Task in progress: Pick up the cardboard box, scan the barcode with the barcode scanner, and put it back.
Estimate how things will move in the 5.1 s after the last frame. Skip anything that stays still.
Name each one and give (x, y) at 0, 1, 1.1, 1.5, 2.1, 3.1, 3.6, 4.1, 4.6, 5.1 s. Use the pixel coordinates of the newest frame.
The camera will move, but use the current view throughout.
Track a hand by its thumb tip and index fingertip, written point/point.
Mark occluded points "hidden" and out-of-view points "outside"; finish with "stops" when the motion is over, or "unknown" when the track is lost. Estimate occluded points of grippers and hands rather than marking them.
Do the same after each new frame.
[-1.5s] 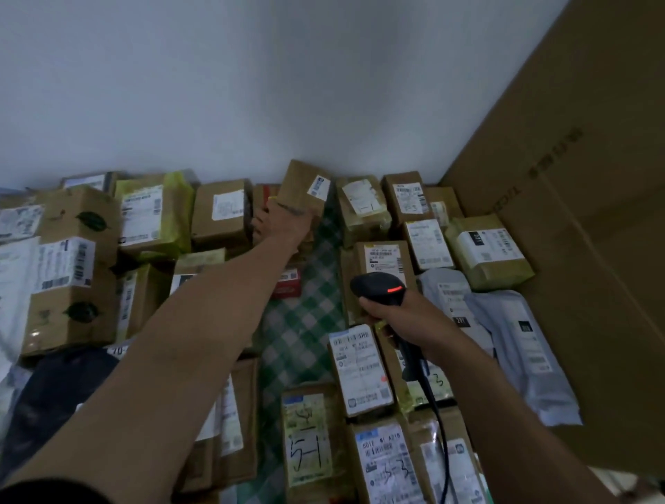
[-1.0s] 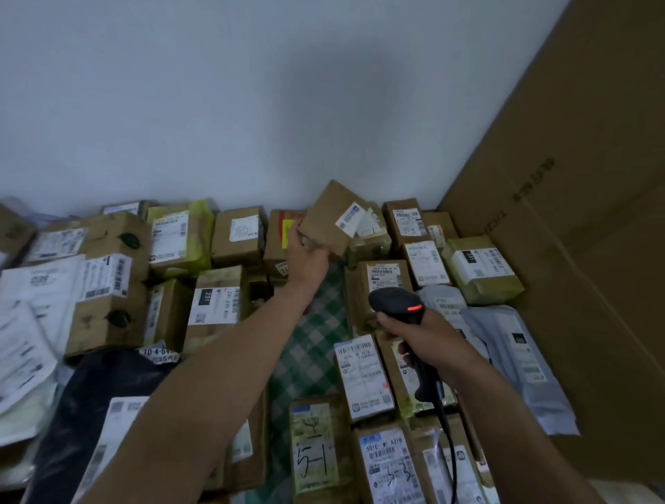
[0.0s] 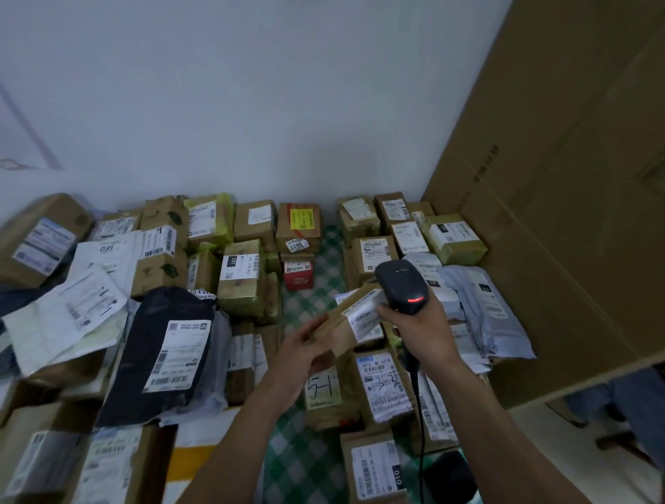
black barcode scanner: (402, 287) (368, 315) (367, 315) (367, 315) (423, 295) (390, 282) (378, 278) (379, 276) (382, 270) (394, 279)
brown cardboard box with narrow white label: (351, 320) (312, 283) (312, 283) (311, 284) (370, 286) (405, 287) stops
cardboard box with yellow label and red tape: (299, 227) (299, 227) (299, 227) (299, 227) (299, 227) (299, 227) (300, 222) (317, 229) (313, 225) (345, 268)
left hand: (345, 337)/(335, 317) (310, 303)/(292, 280) (313, 302)/(293, 279) (312, 303)/(292, 279) (384, 318)/(339, 293) (339, 280)/(339, 265) (303, 235)/(280, 227) (319, 240)/(295, 235) (317, 248)/(285, 234) (346, 309)/(309, 276)
right hand: (379, 310)/(392, 285) (354, 333)/(354, 314) (355, 333)/(355, 313) (354, 332)/(352, 313) (404, 305)/(407, 294) (375, 291)/(377, 284) (366, 288)/(368, 290) (366, 282)/(368, 287) (367, 279)/(369, 275) (368, 297)/(379, 275)

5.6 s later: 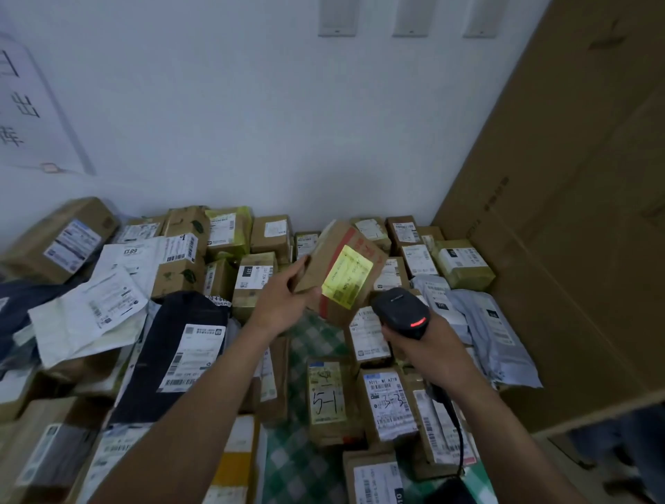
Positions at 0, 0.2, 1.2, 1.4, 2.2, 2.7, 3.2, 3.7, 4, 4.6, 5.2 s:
black barcode scanner: (402, 314) (385, 322) (373, 322) (385, 312) (374, 313) (371, 321) (370, 322) (367, 312) (365, 310) (371, 304) (408, 295)
cardboard box with yellow label and red tape: (341, 272) (335, 273) (321, 281) (315, 264) (327, 310) (325, 320) (335, 315) (327, 327) stops
flat brown cardboard box with white label: hidden hidden hidden hidden (331, 258) (331, 258) (331, 258) (338, 256) (338, 256) (328, 227) (354, 280)
left hand: (322, 290)/(306, 252) (314, 280)/(307, 243) (300, 286)/(299, 249) (310, 282)/(295, 252) (324, 331)/(302, 296) (322, 341)/(298, 308) (333, 330)/(311, 298) (333, 271)/(334, 269) (327, 277)/(328, 270) (325, 250)/(316, 227) (341, 307)/(332, 275)
right hand: (384, 331)/(391, 315) (371, 341)/(374, 329) (359, 340)/(362, 324) (371, 328)/(374, 314) (362, 324)/(364, 313) (357, 332)/(362, 321) (356, 333)/(362, 325) (353, 322)/(357, 321) (354, 320)/(356, 318) (357, 309)/(360, 306) (381, 310)/(391, 303)

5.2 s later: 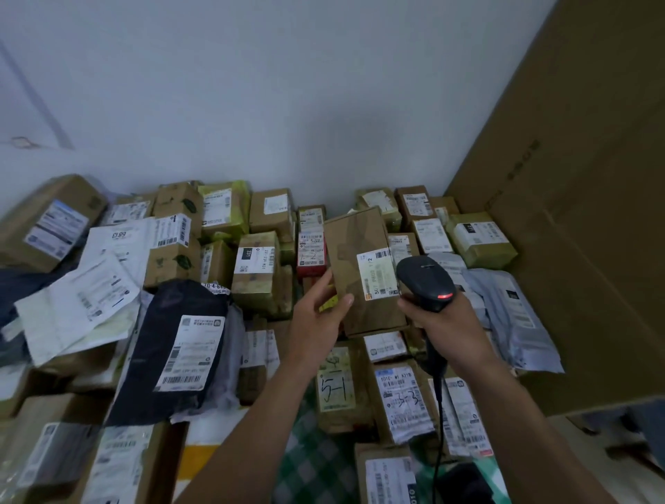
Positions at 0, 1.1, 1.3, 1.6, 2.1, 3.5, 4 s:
black barcode scanner: (426, 285) (379, 322) (377, 321) (386, 310) (435, 271) (380, 279) (374, 283)
flat brown cardboard box with white label: (365, 270) (329, 274) (328, 273) (336, 263) (387, 233) (402, 244) (402, 244)
small red box with white label: (312, 251) (312, 251) (312, 251) (312, 251) (312, 251) (312, 251) (325, 248)
left hand: (350, 298)/(339, 262) (317, 266)/(323, 246) (316, 265)/(322, 245) (318, 261)/(320, 239) (376, 243)/(366, 232) (335, 291)/(322, 270) (337, 260)/(308, 254)
right hand: (395, 302)/(406, 292) (357, 342)/(364, 326) (356, 341)/(365, 326) (367, 328)/(371, 311) (414, 278)/(420, 268) (364, 288)/(369, 282) (360, 288)/(364, 288)

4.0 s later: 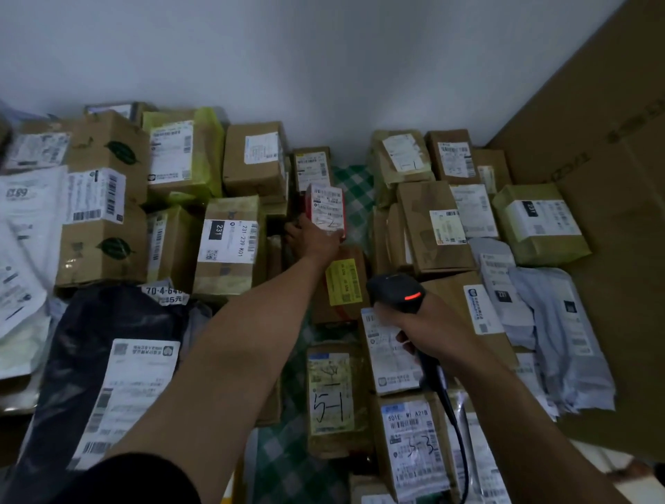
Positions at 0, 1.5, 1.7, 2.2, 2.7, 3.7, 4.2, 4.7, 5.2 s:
black barcode scanner: (397, 295) (448, 398) (440, 420) (417, 422) (440, 366) (400, 280) (396, 276) (397, 275) (409, 279)
small red box with white label: (326, 211) (334, 313) (320, 294) (312, 291) (325, 260) (361, 266) stops
small taped cardboard box with large white label: (312, 169) (312, 169) (312, 169) (312, 169) (312, 169) (312, 169) (318, 170) (349, 178) (332, 161)
left hand: (342, 233)/(304, 220) (374, 360)/(266, 278) (349, 333)/(254, 268) (331, 332)/(250, 267) (340, 293)/(309, 250) (335, 215)/(325, 210) (327, 185)/(319, 174) (357, 205)/(325, 178) (349, 193)/(305, 149)
right hand: (376, 303)/(380, 299) (403, 412)/(417, 386) (399, 438)/(404, 420) (379, 439)/(383, 420) (407, 381)/(410, 365) (378, 284)/(380, 274) (376, 282)/(377, 273) (377, 282)/(378, 272) (383, 286)/(387, 274)

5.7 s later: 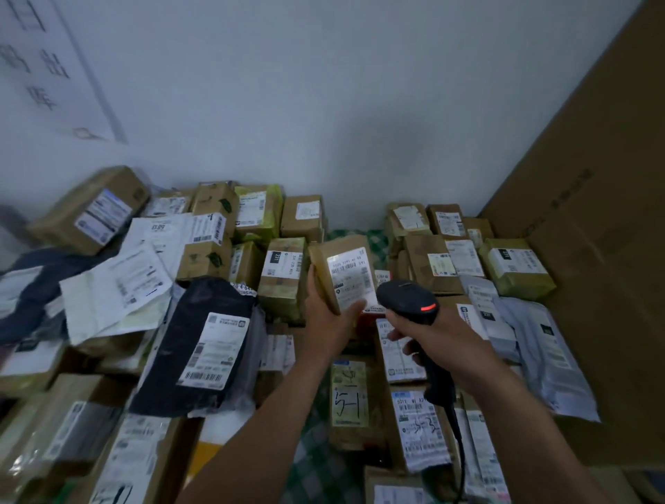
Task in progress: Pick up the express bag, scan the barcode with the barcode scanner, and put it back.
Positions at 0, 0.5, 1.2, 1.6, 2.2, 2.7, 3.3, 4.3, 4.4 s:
black barcode scanner: (408, 303) (399, 319) (411, 301) (404, 291) (411, 288) (434, 345) (363, 453) (262, 367) (262, 363)
small taped cardboard box with large white label: (345, 275) (342, 286) (347, 245) (357, 242) (370, 258) stops
black express bag: (195, 346) (195, 346) (195, 346) (195, 346) (195, 346) (195, 346) (195, 346) (221, 343) (221, 347)
left hand: (368, 297)/(314, 261) (362, 315)/(310, 278) (356, 263)/(325, 242) (364, 255)/(346, 243) (364, 259)/(365, 264) (373, 327)/(370, 318) (288, 494)/(255, 459) (175, 352)/(174, 337) (170, 350)/(176, 339)
right hand: (387, 312)/(389, 308) (378, 332)/(378, 328) (392, 310)/(396, 303) (387, 296)/(390, 298) (396, 292)/(397, 295) (414, 355)/(416, 346) (347, 479)/(344, 462) (245, 381)/(249, 378) (243, 374)/(246, 366)

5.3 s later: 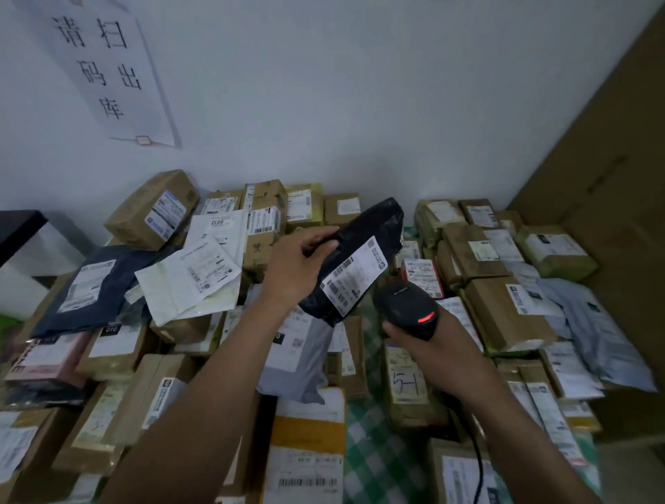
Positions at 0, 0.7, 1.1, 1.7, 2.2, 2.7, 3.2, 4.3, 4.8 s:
black barcode scanner: (407, 311) (444, 313) (456, 304) (568, 300) (519, 316) (416, 345) (420, 337) (514, 269) (497, 265)
black express bag: (354, 262) (403, 264) (413, 265) (515, 258) (522, 277) stops
light gray express bag: (293, 348) (293, 348) (293, 348) (293, 348) (293, 348) (303, 325) (343, 315) (443, 260) (419, 260)
left hand: (333, 242)/(336, 231) (391, 240)/(396, 229) (401, 242)/(405, 231) (486, 259)/(487, 255) (453, 300)/(450, 293) (310, 341)/(260, 318) (329, 335)/(305, 308) (442, 284)/(413, 254) (422, 290)/(393, 269)
right hand: (385, 325)/(394, 303) (422, 324)/(432, 302) (439, 318)/(440, 301) (550, 311)/(553, 313) (504, 328)/(503, 307) (406, 367)/(399, 332) (408, 358)/(405, 333) (499, 276)/(492, 282) (481, 272)/(476, 271)

